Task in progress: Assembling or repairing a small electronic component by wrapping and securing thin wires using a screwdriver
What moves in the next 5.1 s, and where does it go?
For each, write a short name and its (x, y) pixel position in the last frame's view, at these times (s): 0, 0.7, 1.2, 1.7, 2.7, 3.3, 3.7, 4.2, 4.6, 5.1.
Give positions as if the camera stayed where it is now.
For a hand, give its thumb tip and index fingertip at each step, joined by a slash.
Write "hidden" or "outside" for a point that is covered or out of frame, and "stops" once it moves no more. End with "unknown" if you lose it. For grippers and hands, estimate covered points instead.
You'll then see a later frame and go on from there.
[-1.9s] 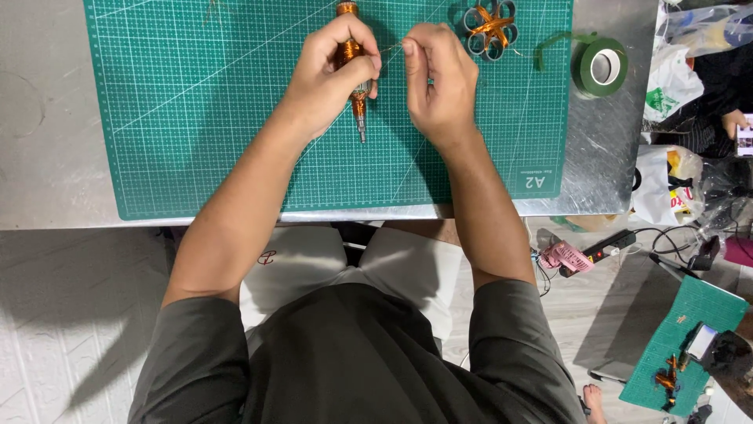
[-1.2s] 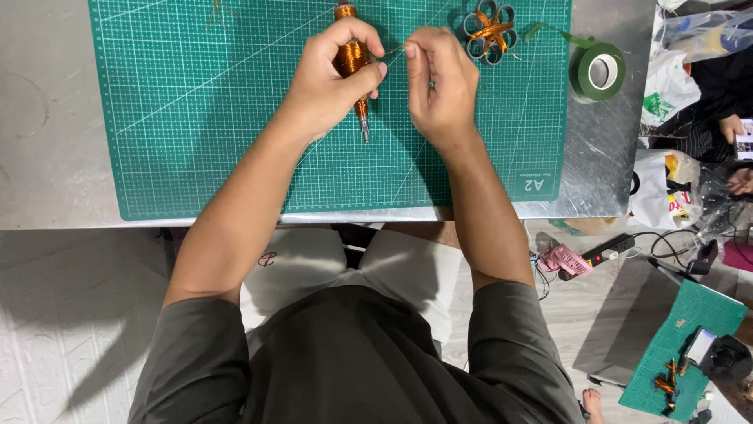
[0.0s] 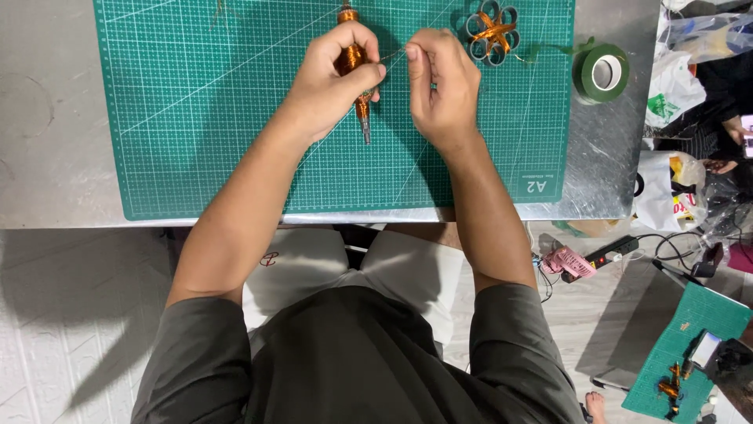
left hand: (385, 67)/(375, 63) (389, 58)/(381, 63) (391, 61)/(379, 74) (392, 59)/(378, 58) (381, 53)/(367, 54) (383, 66)/(373, 66) (383, 51)/(378, 56) (391, 69)/(387, 54) stops
right hand: (414, 49)/(408, 49) (410, 51)/(405, 52) (409, 51)/(405, 53) (408, 50)/(405, 51) (406, 46)/(403, 48) (393, 60)/(389, 62) (397, 59)/(391, 58) (401, 55)/(395, 56) stops

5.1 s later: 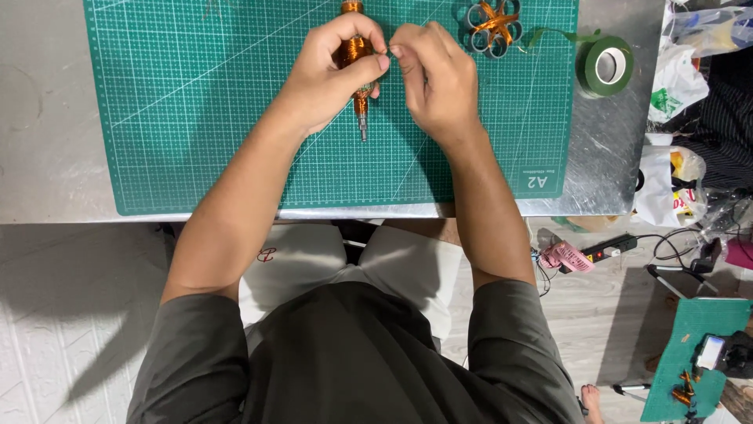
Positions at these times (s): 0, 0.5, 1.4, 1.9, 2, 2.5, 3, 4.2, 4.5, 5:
left hand: (389, 61)/(383, 55) (390, 54)/(374, 53) (385, 63)/(383, 60) (389, 55)/(374, 55) (389, 54)/(371, 57) (386, 52)/(384, 65) (387, 46)/(379, 46) (383, 42)/(384, 41) (387, 46)/(388, 57) (391, 55)/(389, 56)

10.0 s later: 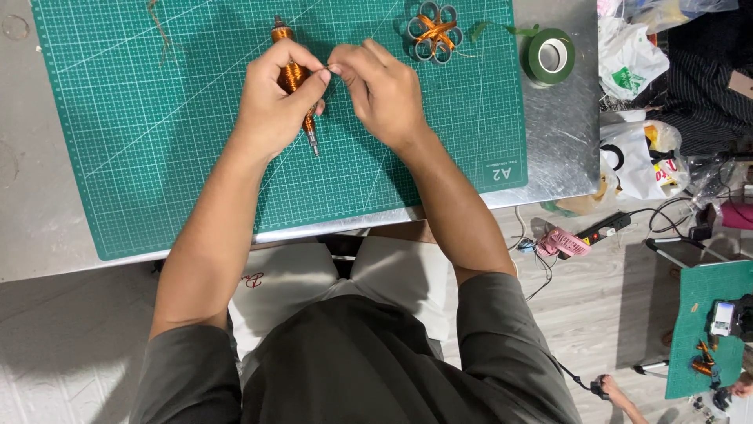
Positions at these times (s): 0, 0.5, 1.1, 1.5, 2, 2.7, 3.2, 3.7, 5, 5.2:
copper-wound motor armature: (296, 85) (295, 86) (294, 82) (290, 79) (285, 77) stops
left hand: (331, 72)/(320, 75) (330, 72)/(322, 74) (324, 66)/(313, 54) (313, 63)/(304, 39) (307, 63)/(300, 38) (310, 63)/(302, 47) (312, 67)/(304, 52) (318, 69)/(310, 57) (309, 66)/(302, 56) (308, 65)/(302, 57)
right hand: (340, 62)/(336, 62) (340, 63)/(336, 62) (338, 64)/(333, 63) (335, 65)/(331, 63) (341, 59)/(336, 55) (333, 66)/(332, 60) (331, 69)/(330, 63) (329, 72)/(327, 67) (527, 36)/outside (542, 29)/outside

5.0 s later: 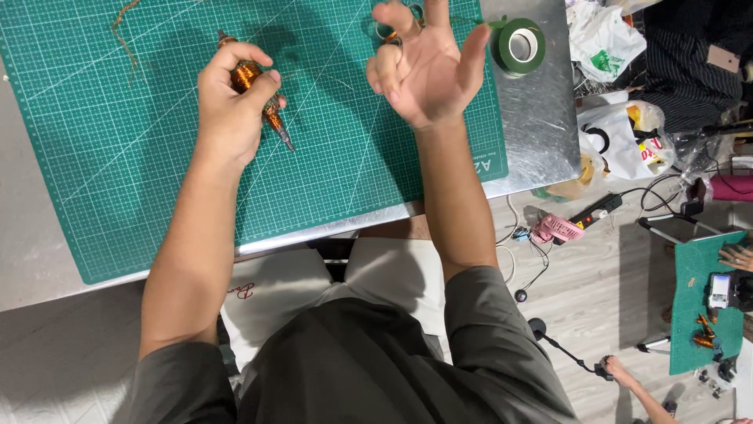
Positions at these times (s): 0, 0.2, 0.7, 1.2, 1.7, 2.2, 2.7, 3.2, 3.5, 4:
left hand: (279, 73)/(270, 65) (279, 73)/(271, 65) (277, 72)/(269, 65) (277, 74)/(269, 64) (289, 77)/(278, 69) (274, 60)/(254, 30) (274, 58)/(248, 48) (276, 59)/(265, 35) (277, 58)/(269, 28) (274, 60)/(259, 33)
right hand: (490, 28)/outside (504, 20)/outside (528, 8)/outside (301, 87)/(297, 32) (293, 89)/(287, 77) (293, 86)/(285, 86) (292, 89)/(282, 87) (294, 89)/(286, 83) (294, 87)/(289, 84) (298, 83)/(292, 82)

